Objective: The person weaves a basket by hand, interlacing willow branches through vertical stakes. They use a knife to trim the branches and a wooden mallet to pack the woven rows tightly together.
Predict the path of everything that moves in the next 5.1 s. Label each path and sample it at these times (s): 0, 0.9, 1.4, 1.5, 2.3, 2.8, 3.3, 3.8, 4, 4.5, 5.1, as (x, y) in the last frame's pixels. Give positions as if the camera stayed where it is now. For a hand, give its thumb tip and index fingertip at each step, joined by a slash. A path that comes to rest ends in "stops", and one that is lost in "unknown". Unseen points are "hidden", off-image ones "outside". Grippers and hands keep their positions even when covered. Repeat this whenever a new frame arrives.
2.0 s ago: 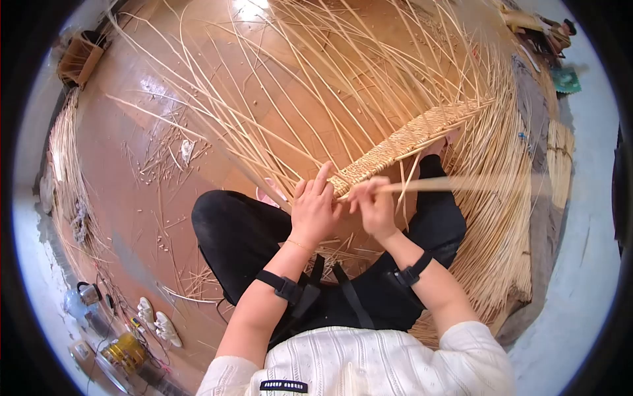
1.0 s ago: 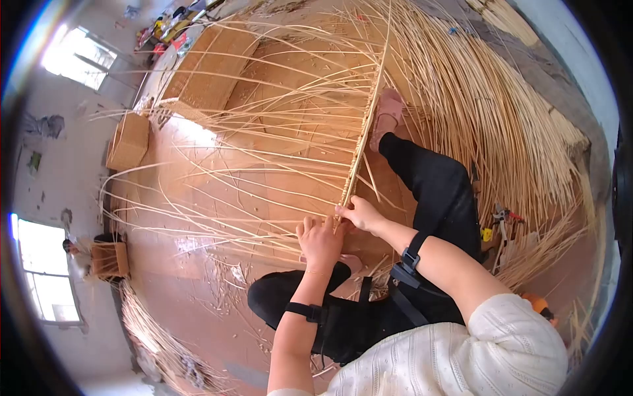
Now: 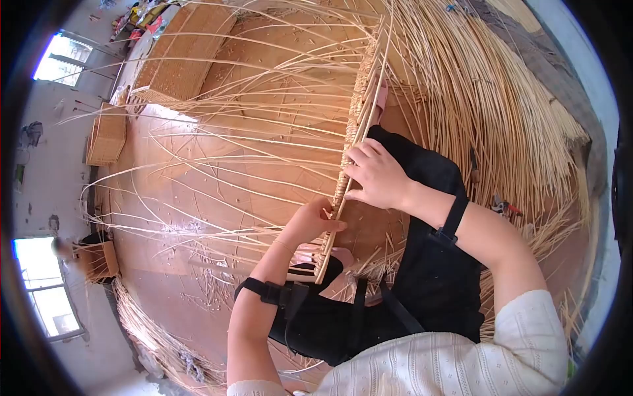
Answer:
woven willow basket panel with long stakes: (354, 144) (358, 156) (356, 154) (355, 154) (354, 149) (349, 147) (365, 152) (360, 138) (359, 141) (356, 162) (347, 159)
wooden-handled knife: (477, 167) (477, 167) (477, 167) (477, 167) (477, 167) (477, 167) (477, 167) (475, 165) (481, 160) outside hidden
long willow branch: (376, 99) (452, 97) (426, 103) (428, 103) (368, 122) (363, 123) hidden hidden hidden hidden hidden
left hand: (344, 226)/(332, 215) (345, 209)/(332, 217) (350, 213)/(335, 221) (349, 213)/(333, 221) (346, 211)/(332, 221) (340, 225)/(316, 200) (343, 221)/(318, 203) (343, 219)/(316, 199) (341, 222)/(314, 202) (340, 230)/(310, 209) (340, 233)/(310, 210)
right hand: (348, 194)/(350, 172) (354, 200)/(359, 187) (378, 182)/(387, 174) (374, 182)/(380, 170) (341, 203)/(320, 190) (333, 209)/(315, 201) (470, 174)/(462, 161) (470, 172)/(474, 167) (478, 166)/(476, 163) outside unknown

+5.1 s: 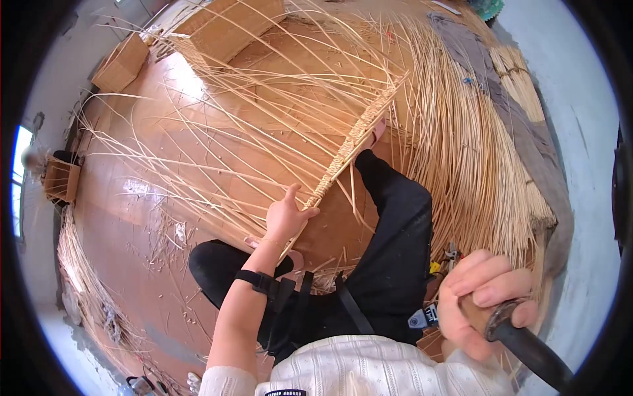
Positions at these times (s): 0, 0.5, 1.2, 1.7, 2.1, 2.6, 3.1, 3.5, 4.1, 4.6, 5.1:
woven willow basket panel with long stakes: (343, 156) (345, 155) (335, 156) (316, 161) (306, 166) (300, 169) (301, 168) (302, 165) (321, 155) (322, 156) (318, 159)
wooden-handled knife: (506, 327) (420, 325) (408, 260) (333, 209) (319, 198) (310, 201) (317, 209) (311, 218) (318, 215) stops
right hand: (450, 366)/(522, 318) (374, 360)/(386, 340) (388, 266)/(391, 236) (333, 218)/(335, 209) (328, 208)/(328, 201) (315, 213)/(320, 211) (316, 221)/(315, 210) (301, 217)/(306, 212) (355, 206)/(361, 209) (335, 213)/(335, 193) (322, 201)/(333, 194)

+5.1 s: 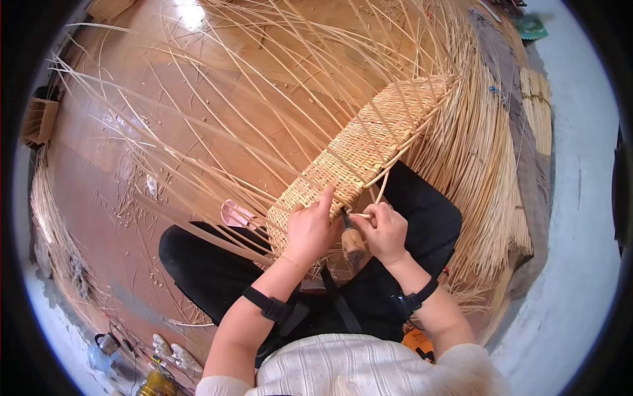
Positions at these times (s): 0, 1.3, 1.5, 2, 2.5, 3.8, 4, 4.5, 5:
woven willow basket panel with long stakes: (356, 158) (338, 161) (338, 159) (340, 159) (344, 159) (347, 157) (348, 159) (361, 158) (363, 155)
right hand: (353, 218)/(368, 212) (346, 211)/(357, 213) (345, 208)/(354, 215) (346, 209)/(348, 213) (346, 207)/(348, 214) (344, 210)/(348, 214) (350, 211)/(351, 216) (351, 215)/(354, 209) (355, 210)/(356, 202)

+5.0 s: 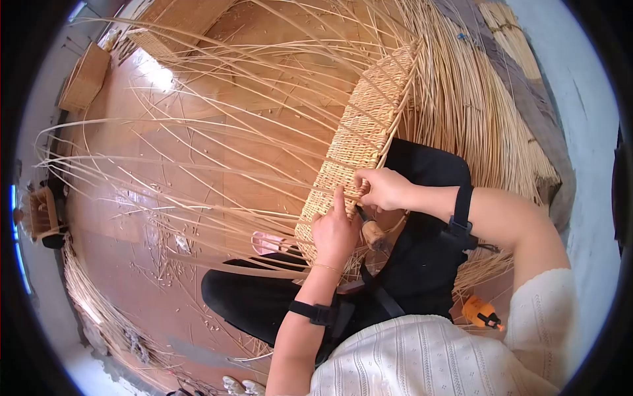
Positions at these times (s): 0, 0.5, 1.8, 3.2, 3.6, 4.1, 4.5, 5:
woven willow basket panel with long stakes: (354, 150) (358, 146) (349, 171) (374, 158) (358, 121) (366, 120) (370, 143) (365, 145)
left hand: (356, 215)/(339, 187) (358, 214)/(339, 183) (346, 243)/(340, 213) (355, 246)/(350, 224) (338, 223)/(329, 211) (340, 225)/(331, 212) (345, 232)/(341, 221) (344, 231)/(341, 211)
right hand: (365, 202)/(364, 195) (361, 207)/(357, 191) (355, 208)/(348, 200) (340, 203)/(329, 197) (340, 202)/(344, 201) (335, 200)/(335, 201) (333, 197)/(332, 194) (346, 208)/(344, 203)

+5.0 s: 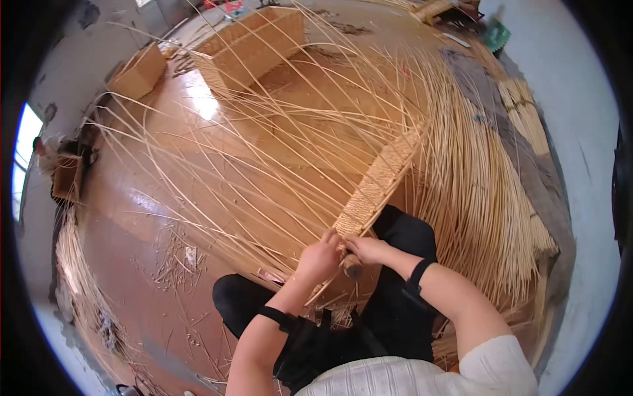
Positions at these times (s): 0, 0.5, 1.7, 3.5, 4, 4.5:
woven willow basket panel with long stakes: (368, 198) (362, 199) (352, 224) (341, 230) (356, 214) (351, 212)
wooden-handled knife: (350, 263) (350, 263) (350, 263) (350, 263) (350, 263) (358, 275)
left hand: (341, 257)/(341, 242) (343, 239)/(343, 236) (341, 252)/(340, 246) (342, 254)/(338, 252) (348, 247)/(344, 245) (361, 249)/(348, 250)
right hand: (346, 245)/(346, 243) (349, 242)/(350, 240) (504, 247)/(511, 227) (490, 278)/(519, 282) (375, 257)/(370, 252) (347, 279)/(347, 276)

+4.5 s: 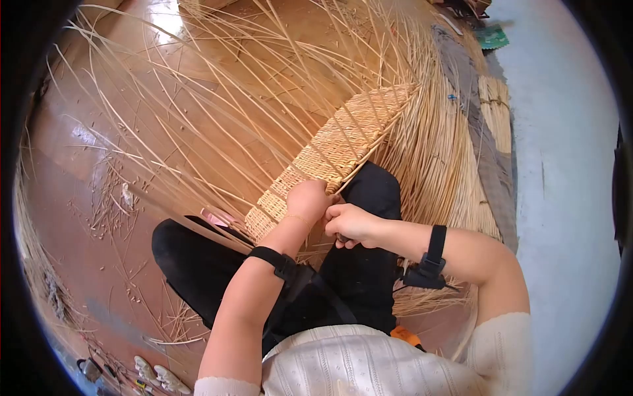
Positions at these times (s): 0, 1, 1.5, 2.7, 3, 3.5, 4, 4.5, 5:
woven willow basket panel with long stakes: (331, 153) (321, 158) (315, 162) (320, 154) (330, 154) (324, 152) (327, 153) (349, 154) (356, 152)
wooden-handled knife: (338, 228) (334, 239) (326, 229) (326, 231) (320, 224) (311, 229) (317, 241) stops
left hand: (338, 197)/(321, 197) (311, 215)/(319, 195) (308, 207)/(321, 191) (306, 206)/(323, 188) (309, 208)/(321, 191) (308, 205)/(323, 188) (307, 211)/(328, 188) (310, 214)/(329, 187) (311, 214)/(330, 188)
right hand: (326, 232)/(325, 228) (337, 255)/(330, 230) (326, 243)/(322, 225) (342, 250)/(334, 244) (332, 256)/(324, 245) (298, 248)/(300, 238) (283, 372)/(245, 353) (547, 379)/outside (543, 337)/(520, 350)

